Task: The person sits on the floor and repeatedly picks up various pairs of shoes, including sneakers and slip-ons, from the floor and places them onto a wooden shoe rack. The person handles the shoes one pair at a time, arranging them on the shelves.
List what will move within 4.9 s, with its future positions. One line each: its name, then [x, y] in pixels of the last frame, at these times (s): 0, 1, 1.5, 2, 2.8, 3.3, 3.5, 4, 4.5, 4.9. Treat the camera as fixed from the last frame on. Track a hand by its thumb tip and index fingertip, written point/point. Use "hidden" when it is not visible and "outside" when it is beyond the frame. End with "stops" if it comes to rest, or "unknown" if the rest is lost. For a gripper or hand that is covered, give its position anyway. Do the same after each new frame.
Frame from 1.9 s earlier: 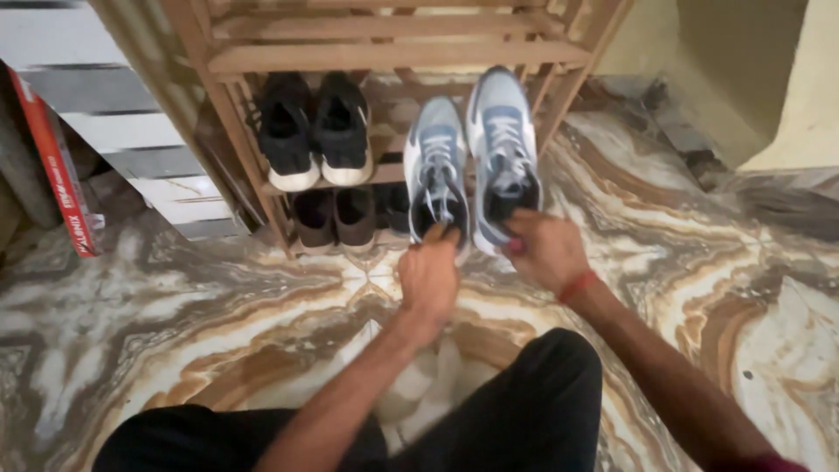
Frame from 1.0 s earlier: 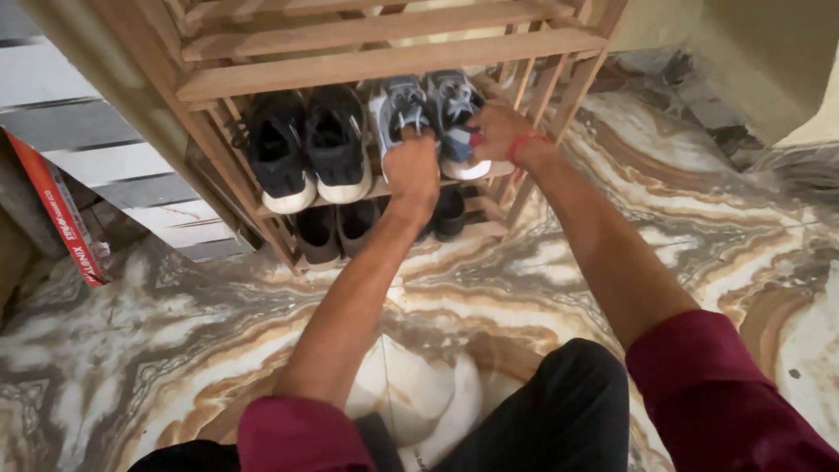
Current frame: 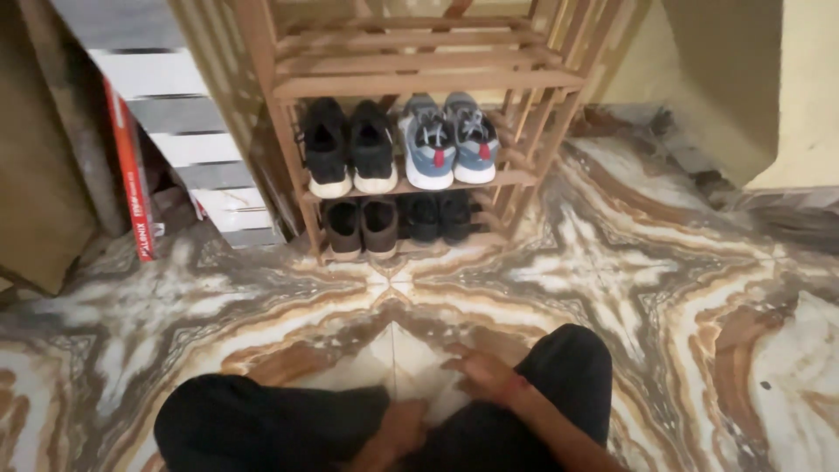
black lace-up dress shoe (left shoe): [422, 218] [422, 218] [422, 218] [422, 218] [422, 218] [396, 239] [396, 241] [470, 279] [734, 452] outside
black lace-up dress shoe (right shoe): [455, 215] [455, 215] [455, 215] [455, 215] [455, 215] [433, 241] [435, 243] [537, 295] outside outside
left hand: [426, 422]/[425, 411] [453, 446]/[432, 443] [445, 468]/[436, 467] outside [408, 324]/[402, 288] [411, 282]/[408, 250] [404, 272]/[407, 265] [498, 342]/[494, 321] outside outside
right hand: [462, 386]/[446, 367] [438, 452]/[423, 429] [437, 437]/[426, 419] [452, 431]/[444, 417] [438, 292]/[439, 262] [437, 280]/[436, 257] [430, 287]/[430, 268] [515, 358]/[529, 338] outside outside

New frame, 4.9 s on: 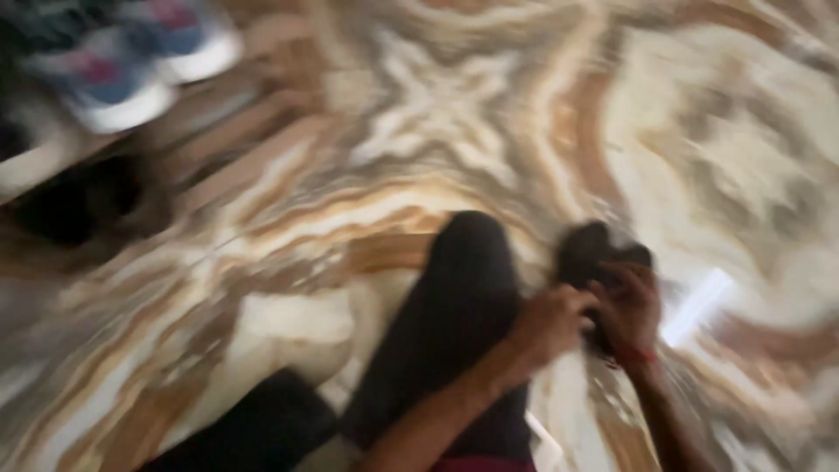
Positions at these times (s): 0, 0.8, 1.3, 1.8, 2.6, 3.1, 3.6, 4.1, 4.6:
black lace-up dress shoe (left shoe): [583, 260] [595, 293] stops
black lace-up dress shoe (right shoe): [629, 278] [738, 302] stops
brown slip-on loafer (left shoe): hidden [80, 215] [104, 241] [288, 255] [515, 194] [534, 182] stops
brown slip-on loafer (right shoe): hidden [133, 187] [168, 205] [358, 243] [570, 199] [591, 185] stops
black sneaker with white sole (left shoe): outside outside outside outside outside outside outside outside [268, 283]
black sneaker with white sole (right shoe): outside outside outside outside outside outside outside outside [366, 258]
left hand: [589, 326]/[594, 307] [148, 258]/[76, 215] [171, 295]/[163, 281] [325, 315]/[304, 292] [548, 255]/[559, 226] [193, 271]/[163, 233] [0, 167]/outside [27, 222]/outside [337, 358]/[313, 332]
right hand: [596, 285]/[607, 267] [169, 233]/[110, 188] [211, 264]/[194, 240] [360, 303]/[372, 263] [567, 231]/[573, 207] [337, 171]/[322, 153] [53, 142]/outside [47, 202]/outside [401, 337]/[404, 300]

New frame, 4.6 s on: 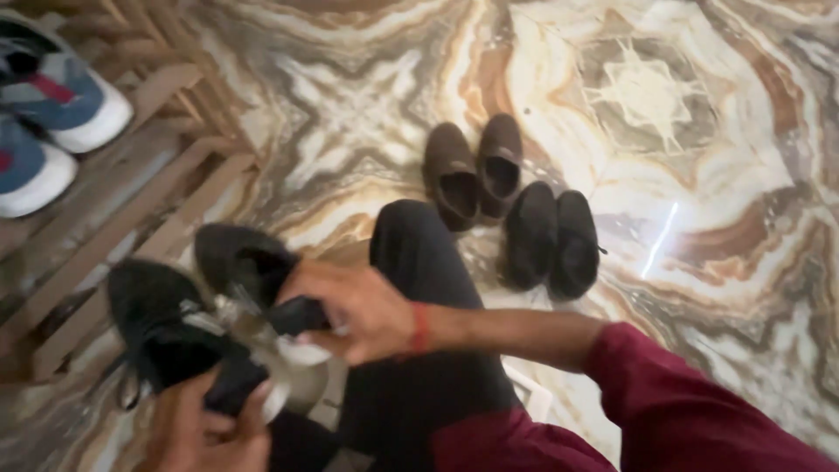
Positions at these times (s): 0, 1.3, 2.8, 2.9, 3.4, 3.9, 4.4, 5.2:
blue and grey sneaker (left shoe): [24, 168] [24, 168] [409, 176] [480, 177] [642, 304] [623, 291] stops
blue and grey sneaker (right shoe): [59, 89] [59, 89] [491, 196] [558, 217] [670, 360] [644, 362] stops
black sneaker with white sole (left shoe): [181, 338] [541, 148] stops
black sneaker with white sole (right shoe): [260, 282] [600, 170] stops
left hand: [264, 383]/[231, 368] [169, 256]/[150, 224] [436, 258]/[449, 228] [502, 264]/[521, 236] [633, 325]/[649, 319] [554, 322]/[559, 313] [425, 296]/[417, 292] [432, 298]/[373, 285]
right hand: [303, 342]/[287, 308] [259, 183]/[229, 161] [507, 235]/[525, 201] [572, 255]/[597, 226] [665, 350]/[686, 346] [565, 333]/[570, 325] [488, 329]/[487, 301] [504, 329]/[504, 300]

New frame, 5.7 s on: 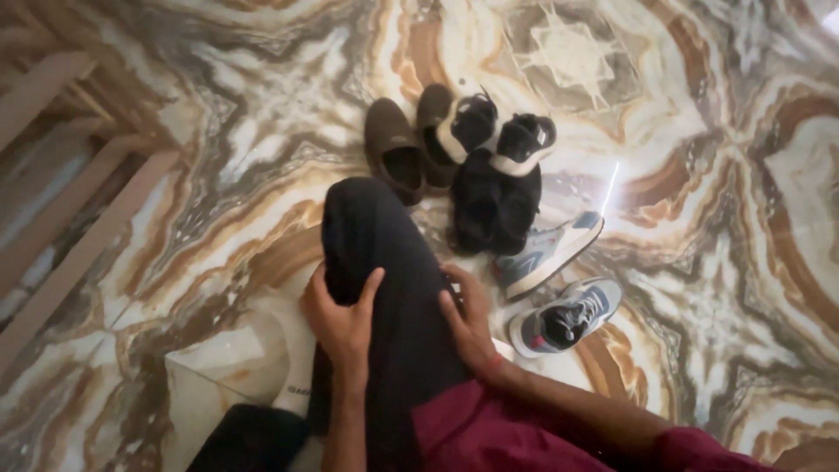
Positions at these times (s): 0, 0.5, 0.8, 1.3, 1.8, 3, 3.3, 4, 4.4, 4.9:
blue and grey sneaker (left shoe): [551, 256] [551, 256] [553, 264] [562, 268] [538, 277] [543, 275] [545, 276] [544, 281] [545, 273] [543, 176]
blue and grey sneaker (right shoe): [566, 319] [566, 319] [585, 309] [585, 323] [581, 305] [586, 304] [588, 306] [588, 310] [589, 297] [620, 189]
left hand: [378, 270]/[328, 260] [500, 265]/[494, 242] [521, 289]/[524, 272] [544, 313]/[551, 301] [541, 317]/[542, 312] [540, 319]/[544, 317] [537, 333]/[542, 324] [534, 328]/[536, 327] [537, 324]/[537, 327] [533, 280]/[531, 274]
right hand: [444, 295]/[446, 267] [520, 277]/[519, 253] [547, 311]/[549, 293] [560, 348]/[573, 333] [555, 337]/[561, 330] [555, 341]/[556, 333] [551, 343]/[556, 336] [550, 337]/[553, 334] [559, 336]/[561, 331] [570, 284]/[568, 275]

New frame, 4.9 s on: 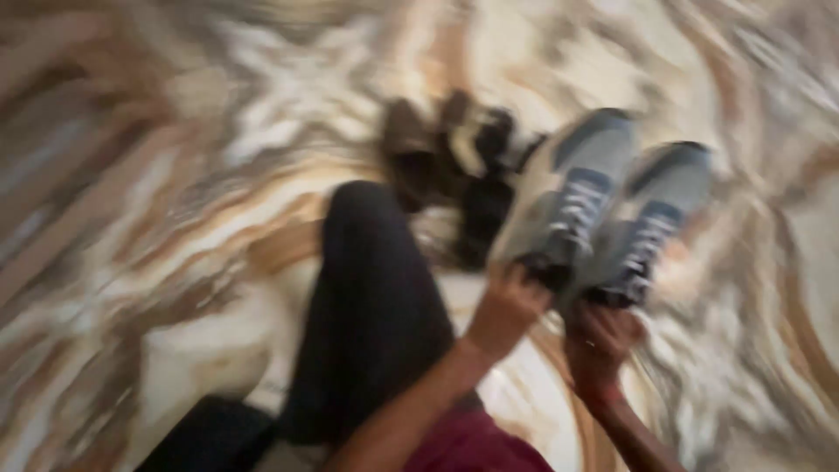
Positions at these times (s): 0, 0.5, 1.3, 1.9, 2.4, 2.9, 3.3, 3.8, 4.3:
blue and grey sneaker (left shoe): [566, 203] [138, 230] [103, 344] outside outside outside outside outside outside
blue and grey sneaker (right shoe): [642, 229] [231, 169] [125, 298] outside outside outside outside outside outside
left hand: [539, 303]/[537, 297] [263, 351]/[256, 322] [196, 375]/[191, 358] [100, 369]/[89, 343] outside outside outside outside [240, 258]/[225, 239]
right hand: [575, 314]/[574, 305] [314, 296]/[290, 286] [217, 344]/[177, 335] [128, 323]/[75, 316] outside outside outside [30, 247]/outside [383, 230]/[376, 210]

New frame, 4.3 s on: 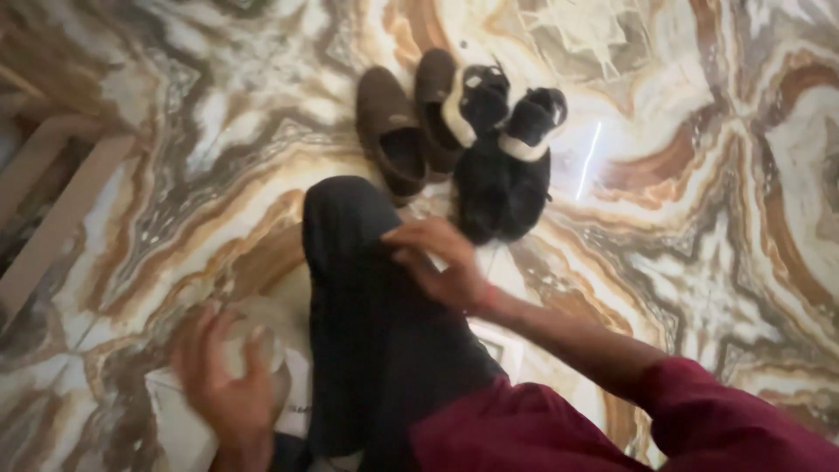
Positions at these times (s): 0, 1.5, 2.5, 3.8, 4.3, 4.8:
black lace-up dress shoe (left shoe): [482, 191] [528, 211] [307, 239] [72, 448] outside outside
black lace-up dress shoe (right shoe): [523, 191] [570, 228] [418, 177] [120, 365] [27, 256] outside
left hand: [253, 325]/[231, 310] [551, 259]/[535, 222] [398, 360]/[406, 343] [205, 437]/[196, 419] [128, 365]/[113, 341] [27, 270]/outside
right hand: [403, 255]/[393, 238] [567, 254]/[563, 237] [431, 324]/[413, 299] [237, 382]/[199, 382] [181, 321]/[134, 294] [27, 243]/outside

